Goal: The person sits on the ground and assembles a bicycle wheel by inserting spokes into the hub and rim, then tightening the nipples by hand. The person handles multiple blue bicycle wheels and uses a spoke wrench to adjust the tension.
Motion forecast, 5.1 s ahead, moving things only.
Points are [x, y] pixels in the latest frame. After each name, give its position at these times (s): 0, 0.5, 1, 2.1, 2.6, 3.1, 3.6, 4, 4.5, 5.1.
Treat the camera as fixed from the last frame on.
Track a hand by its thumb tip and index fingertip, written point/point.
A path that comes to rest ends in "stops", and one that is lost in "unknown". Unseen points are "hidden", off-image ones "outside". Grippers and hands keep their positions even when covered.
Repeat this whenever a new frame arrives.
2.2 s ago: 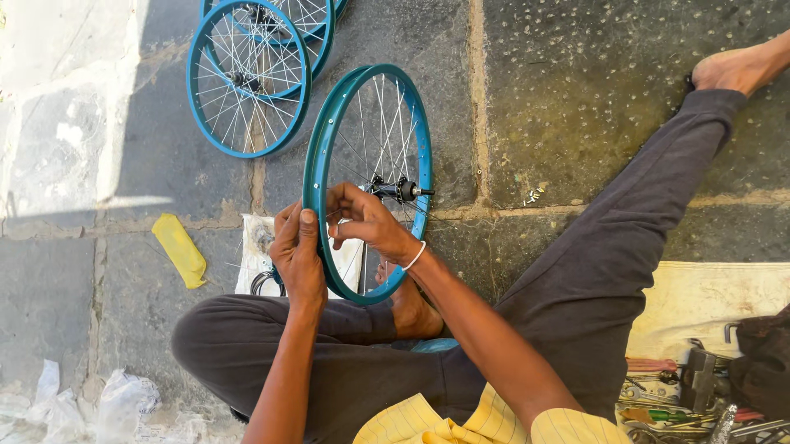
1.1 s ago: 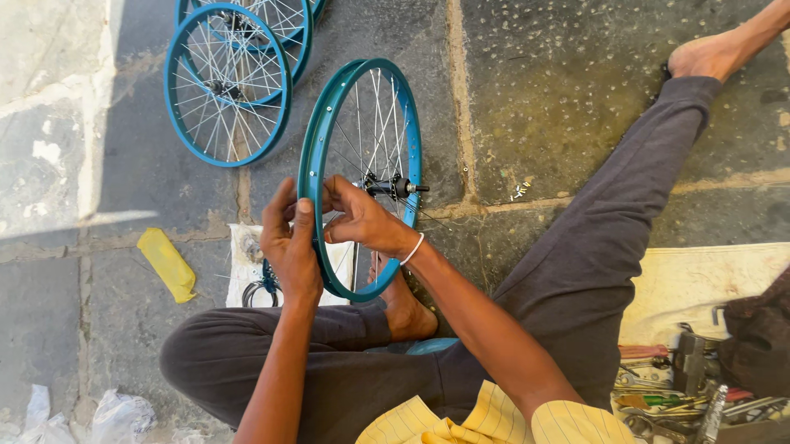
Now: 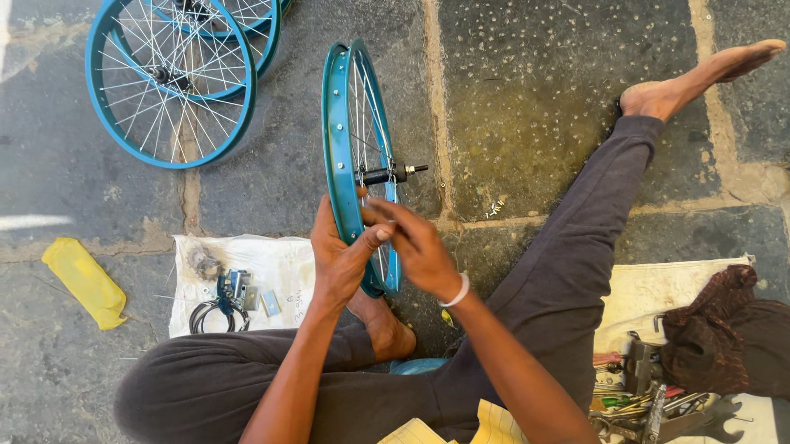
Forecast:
blue bicycle wheel, partly laced: [362, 170] [359, 175] [360, 175] [358, 185] [357, 178] [364, 180] [370, 184] [366, 174] [360, 191] [369, 187]
thin silver spoke: hidden hidden hidden [408, 201] [425, 197] [449, 197] hidden hidden hidden hidden
left hand: [388, 228]/[362, 197] [386, 228]/[361, 210] [377, 226]/[357, 210] [378, 229]/[360, 212] [379, 228]/[361, 216] [381, 229]/[366, 191] [394, 241]/[381, 197] [391, 241]/[375, 200] [390, 256]/[374, 212] [401, 264]/[376, 237]
right hand: [387, 225]/[377, 202] [385, 214]/[395, 214] [406, 221]/[413, 224] [388, 200]/[395, 209] [389, 197]/[396, 209] [385, 208]/[380, 207] [388, 201]/[387, 192] [404, 236]/[402, 226] [500, 208]/[498, 199] [476, 187]/[474, 191]

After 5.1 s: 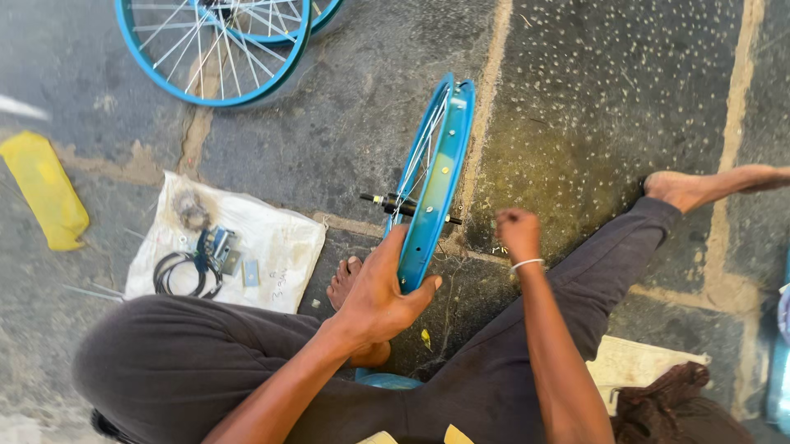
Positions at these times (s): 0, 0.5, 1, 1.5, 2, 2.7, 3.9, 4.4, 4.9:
blue bicycle wheel, partly laced: [427, 191] [397, 204] [393, 212] [408, 214] [405, 197] [412, 199] [415, 194] stops
left hand: [437, 280]/[417, 244] [433, 272]/[424, 236] [434, 271]/[424, 238] [443, 276]/[430, 239] [382, 200]/[391, 216] [381, 209]/[383, 178] [369, 208]/[373, 181] [360, 213]/[364, 186] [351, 212]/[356, 186]
right hand: [497, 215]/[493, 217] [429, 244]/[425, 204] [425, 250]/[417, 210] [438, 254]/[440, 206] [395, 261]/[396, 249] [380, 210]/[361, 214] [381, 226]/[373, 211] [376, 226]/[368, 207] [367, 226]/[358, 216]

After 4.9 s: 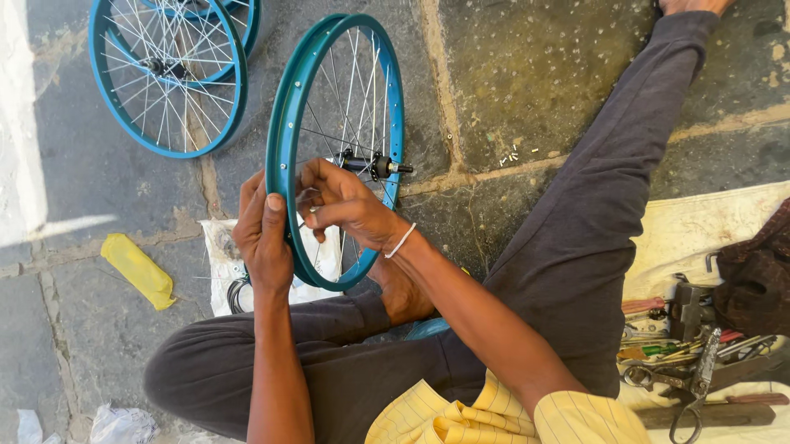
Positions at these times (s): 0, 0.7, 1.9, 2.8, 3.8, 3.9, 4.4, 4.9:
blue bicycle wheel, partly laced: [336, 153] [334, 150] [342, 147] [332, 167] [339, 167] [342, 166] [326, 157] [326, 169]
left hand: [275, 197]/[284, 171] [270, 200]/[286, 178] [378, 202]/[365, 185] [396, 201]/[373, 181] [405, 190]/[385, 168] [400, 196]/[380, 168] [299, 199]/[287, 176] [267, 224]/[260, 202]
right hand: [307, 202]/[301, 195] [296, 207]/[298, 197] [533, 136]/[542, 132] [373, 177]/[362, 159] [376, 180]/[377, 165] [381, 173]/[383, 160] [327, 199]/[318, 187] [284, 218]/[278, 214]

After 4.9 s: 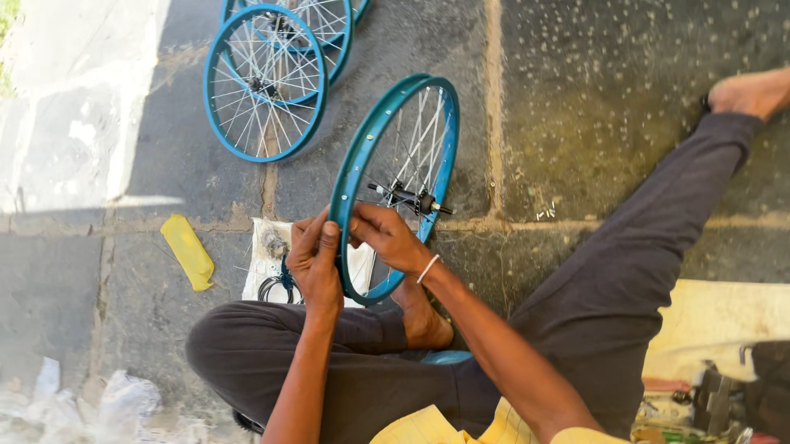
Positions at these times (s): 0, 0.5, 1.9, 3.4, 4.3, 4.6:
blue bicycle wheel, partly laced: [394, 190] [401, 185] [409, 171] [404, 163] [399, 178] [417, 185]
left hand: [333, 227]/[330, 206] [334, 222]/[334, 204] [430, 216]/[401, 173] [428, 223]/[414, 190] [441, 219]/[425, 181] [422, 202]/[420, 204]
right hand: [345, 226]/[339, 221] [351, 222]/[340, 223] [439, 207]/[449, 216] [545, 180]/[546, 174] [427, 192]/[404, 163] [437, 175]/[445, 171]

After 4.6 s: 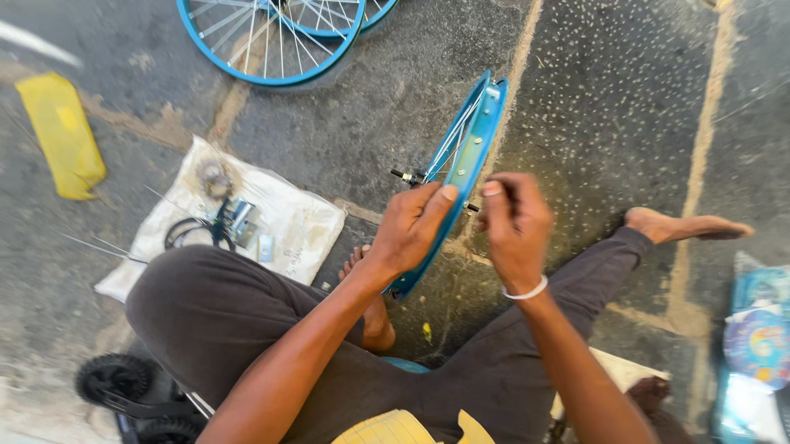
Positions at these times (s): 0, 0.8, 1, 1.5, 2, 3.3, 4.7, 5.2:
blue bicycle wheel, partly laced: [451, 183] [450, 178] [446, 172] [446, 175] [441, 172] [455, 163] [447, 178] [449, 181]
left hand: [455, 202]/[443, 202] [400, 179]/[395, 160] [397, 176]/[394, 157] [403, 179]/[398, 160] [401, 180]/[397, 160] [464, 224]/[437, 213] [502, 233]/[489, 210] [495, 233]/[485, 206]
right hand: [488, 183]/[488, 180] [414, 198]/[402, 188] [401, 196]/[393, 189] [399, 186]/[381, 195] [401, 183]/[382, 190] [494, 250]/[498, 244] [494, 214]/[492, 194] [486, 209]/[493, 201]

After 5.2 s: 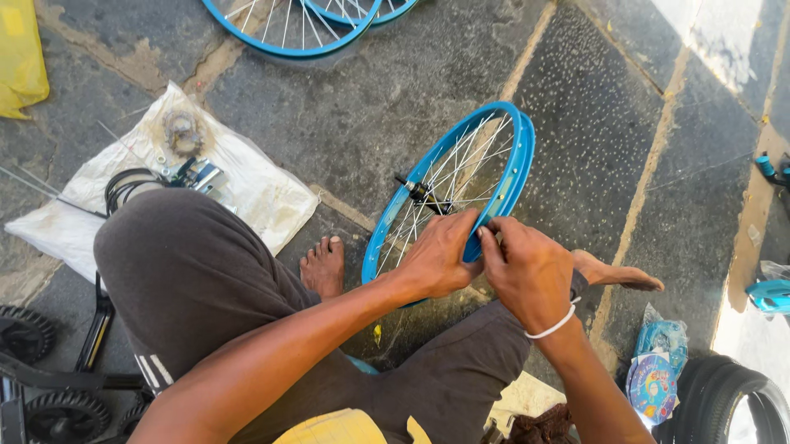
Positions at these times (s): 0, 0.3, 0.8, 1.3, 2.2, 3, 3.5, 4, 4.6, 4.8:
blue bicycle wheel, partly laced: [448, 197] [448, 199] [447, 197] [453, 190] [432, 180] [431, 178] [457, 166] [458, 163] [458, 160] [459, 170]
left hand: [481, 257]/[477, 229] [483, 259]/[482, 226] [478, 255]/[481, 219] [427, 209]/[427, 190] [380, 187]/[375, 162] [375, 184]/[370, 157] [441, 216]/[422, 169] [448, 215]/[439, 163] [451, 212]/[440, 167] [447, 223]/[448, 186]
right hand: [482, 233]/[491, 226] [478, 234]/[491, 226] [476, 229]/[489, 226] [444, 220]/[428, 213] [373, 187]/[362, 176] [375, 192]/[378, 171] [417, 225]/[415, 205] [398, 205]/[402, 220] [410, 219]/[433, 202] [438, 197]/[431, 177]

